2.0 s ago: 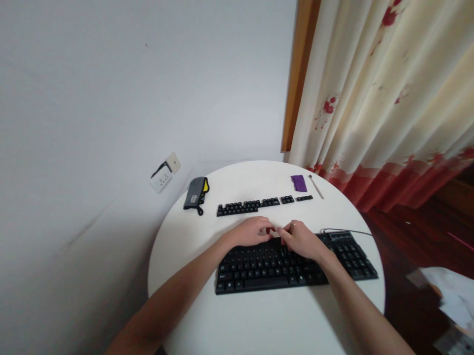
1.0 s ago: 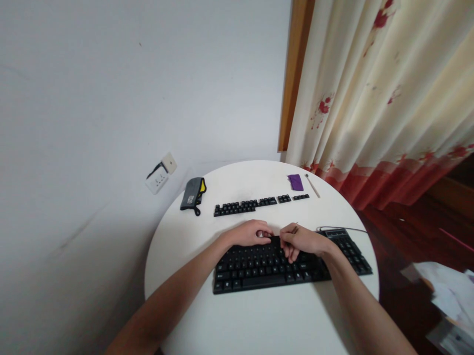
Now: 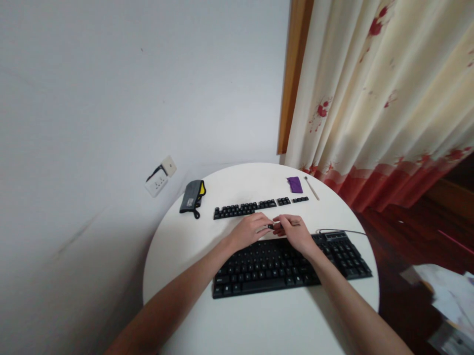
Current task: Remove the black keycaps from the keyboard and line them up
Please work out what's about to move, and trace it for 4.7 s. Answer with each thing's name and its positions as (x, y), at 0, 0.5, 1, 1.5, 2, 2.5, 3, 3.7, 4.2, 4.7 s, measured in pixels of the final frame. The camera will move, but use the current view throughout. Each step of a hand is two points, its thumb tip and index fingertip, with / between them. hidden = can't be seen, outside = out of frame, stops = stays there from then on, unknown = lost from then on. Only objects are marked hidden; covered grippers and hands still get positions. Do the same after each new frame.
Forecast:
wire keycap puller: (284, 225) (291, 221) (290, 220) (291, 222) (291, 221) (297, 218) (295, 241) (290, 241) (297, 245) (286, 230)
black keycap: (271, 227) (259, 208) (257, 211) (256, 212) (255, 212) hidden hidden hidden hidden hidden
left hand: (272, 231)/(276, 228) (262, 211)/(264, 208) (260, 214)/(261, 209) (258, 213)/(260, 201) (258, 213)/(259, 201) (265, 218)/(266, 211) (270, 243)/(272, 241) (270, 243)/(272, 241) (270, 245)/(274, 241) (273, 240)/(274, 231)
right hand: (278, 215)/(273, 222) (285, 208)/(279, 218) (285, 208)/(278, 218) (284, 209)/(277, 218) (284, 210)/(278, 218) (296, 204)/(287, 222) (286, 233)/(288, 252) (283, 235)/(287, 253) (286, 237)/(289, 254) (274, 220)/(273, 235)

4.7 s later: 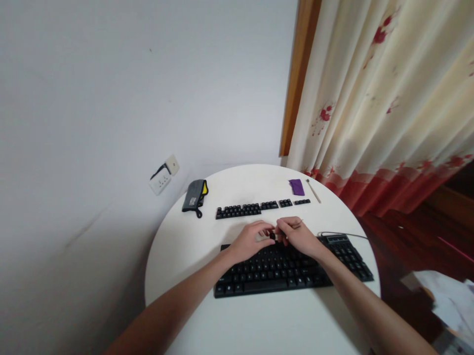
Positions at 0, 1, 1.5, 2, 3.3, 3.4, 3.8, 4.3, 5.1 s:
wire keycap puller: (288, 231) (293, 220) (296, 218) (295, 219) (312, 210) (314, 213) (311, 245) (305, 248) (279, 226)
black keycap: (273, 237) (260, 211) (262, 212) (260, 210) hidden hidden hidden hidden hidden
left hand: (275, 241)/(277, 232) (267, 216)/(267, 209) (266, 215)/(267, 211) (263, 213)/(264, 202) (275, 246)/(277, 243) (275, 246)/(277, 242) (275, 245)/(277, 242) (275, 246)/(277, 242) (267, 228)/(269, 227)
right hand: (277, 220)/(276, 235) (289, 207)/(281, 216) (291, 206)/(284, 215) (291, 207)/(283, 215) (319, 199)/(299, 203) (318, 201)/(300, 210) (302, 232)/(300, 250) (292, 240)/(295, 255) (275, 214)/(268, 219)

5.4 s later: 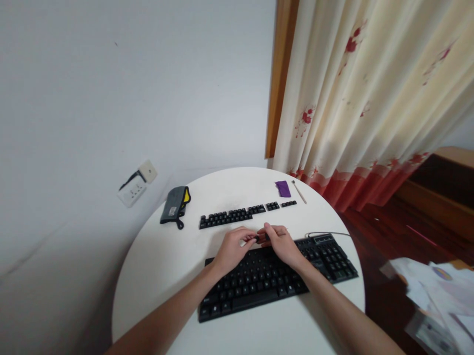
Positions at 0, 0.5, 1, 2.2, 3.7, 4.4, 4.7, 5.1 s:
wire keycap puller: (270, 236) (268, 236) (281, 229) (288, 225) (306, 249) (306, 248) (291, 242) (267, 241)
black keycap: (258, 238) (257, 238) (257, 223) (252, 215) hidden hidden hidden hidden
black keycap: hidden hidden hidden hidden hidden (292, 260) (276, 251) (254, 242)
left hand: (256, 239)/(260, 237) (257, 241)/(261, 238) (257, 225)/(259, 217) (255, 218)/(256, 206) (260, 250)/(264, 250) (260, 253)/(262, 250) (266, 254)/(268, 241) (256, 246)/(258, 241)
right hand: (265, 222)/(258, 234) (265, 223)/(258, 236) (278, 216)/(269, 228) (287, 210)/(276, 219) (298, 235)/(297, 253) (297, 234)/(297, 252) (283, 227)/(280, 244) (260, 231)/(254, 238)

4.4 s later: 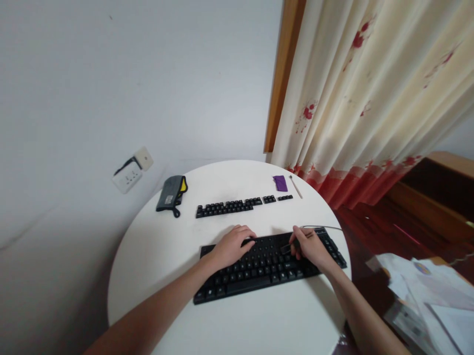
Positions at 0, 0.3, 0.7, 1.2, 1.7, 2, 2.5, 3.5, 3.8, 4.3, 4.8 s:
wire keycap puller: (299, 240) (286, 233) (262, 231) (265, 232) (277, 224) (285, 219) (287, 219) (309, 232) (307, 238) (306, 239) (301, 240)
black keycap: (285, 250) (270, 241) (249, 232) (250, 232) (248, 210) (255, 207) (253, 206) hidden hidden hidden hidden
left hand: (255, 243)/(257, 241) (261, 244)/(263, 232) (251, 236)/(253, 231) (252, 236)/(257, 230) (250, 215)/(251, 210) (258, 211)/(258, 208) (254, 210)/(255, 199) (265, 244)/(269, 241) (266, 248)/(271, 247) stops
right hand: (292, 226)/(290, 243) (279, 218)/(275, 234) (256, 222)/(249, 228) (257, 225)/(252, 229) (272, 214)/(263, 222) (282, 208)/(273, 215) (284, 207)/(275, 214) (304, 219)/(298, 234) (298, 229)/(297, 243) (297, 230)/(296, 243) (293, 234)/(297, 250)

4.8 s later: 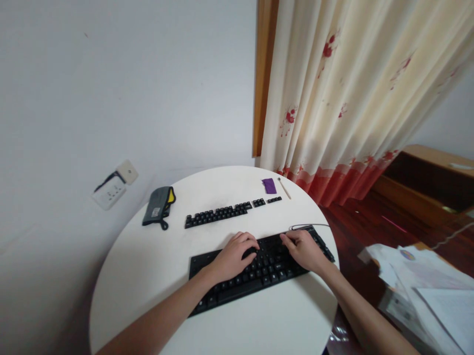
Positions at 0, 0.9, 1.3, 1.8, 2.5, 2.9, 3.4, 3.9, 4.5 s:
wire keycap puller: (290, 241) (284, 237) (293, 239) (290, 237) (292, 233) (290, 238) (276, 241) (257, 208) (257, 207)
wide black keycap: hidden hidden hidden hidden hidden hidden (266, 241) (255, 214) (252, 212)
left hand: (255, 254)/(261, 251) (255, 255)/(261, 251) (256, 254)/(261, 252) (265, 255)/(268, 244) (269, 239)/(269, 239) (266, 245)/(266, 245) (264, 244)/(264, 241) (221, 219)/(226, 223) (220, 221)/(226, 226)
right hand: (282, 235)/(287, 250) (275, 233)/(281, 246) (284, 233)/(288, 247) (283, 232)/(287, 247) (285, 238)/(284, 241) (283, 239)/(281, 245) (270, 246)/(264, 243) (257, 216)/(257, 215) (255, 215)/(258, 215)

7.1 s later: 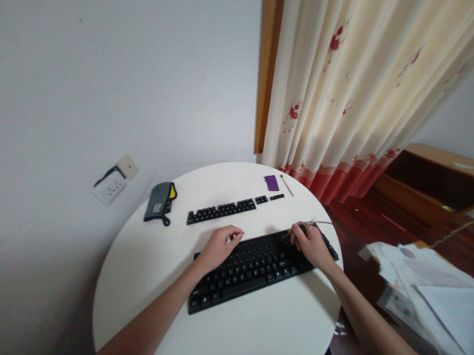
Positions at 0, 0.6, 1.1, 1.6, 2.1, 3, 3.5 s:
wire keycap puller: (300, 230) (253, 221) (252, 227) (254, 226) (257, 225) (269, 204) (269, 203)
black keycap: (286, 239) (238, 224) (240, 232) (241, 234) (242, 235) (233, 228) (235, 229)
left hand: (242, 234)/(245, 236) (238, 230)/(238, 225) (240, 235)/(243, 230) (242, 236)/(246, 232) (243, 238)/(246, 231) (235, 229)/(236, 226) (236, 232)/(238, 227)
right hand: (292, 224)/(290, 235) (244, 219)/(238, 224) (245, 224)/(238, 228) (246, 222)/(240, 227) (248, 221)/(242, 229) (263, 207)/(258, 212) (262, 206)/(257, 211)

